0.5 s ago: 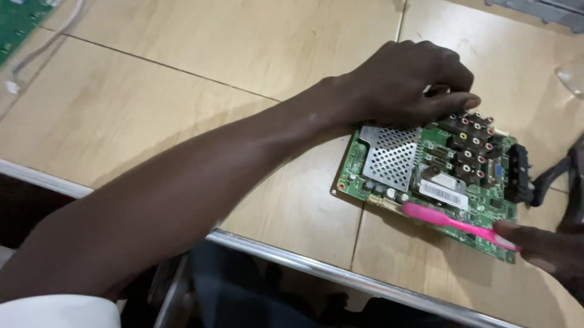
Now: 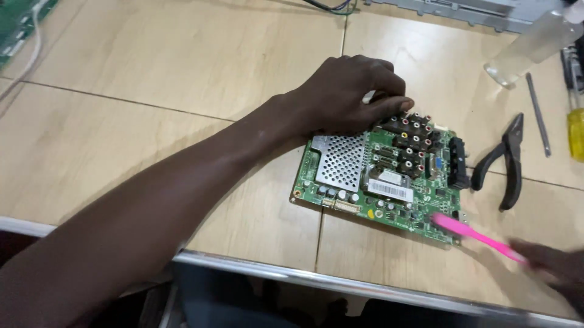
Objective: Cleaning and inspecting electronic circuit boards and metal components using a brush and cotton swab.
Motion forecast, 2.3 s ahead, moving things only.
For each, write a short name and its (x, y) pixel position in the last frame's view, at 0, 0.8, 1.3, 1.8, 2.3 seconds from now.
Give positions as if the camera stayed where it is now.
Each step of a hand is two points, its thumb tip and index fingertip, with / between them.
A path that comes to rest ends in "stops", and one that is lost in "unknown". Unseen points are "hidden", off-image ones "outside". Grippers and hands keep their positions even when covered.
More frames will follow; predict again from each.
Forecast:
pink toothbrush: (482, 239) (444, 221) (454, 246) (486, 248) (561, 260)
left hand: (411, 105)/(386, 114) (395, 95)/(380, 104) stops
right hand: (514, 243)/(493, 269) (503, 270)/(467, 227) (482, 275)/(472, 238) (507, 306)/(491, 271) (559, 285)/(540, 258)

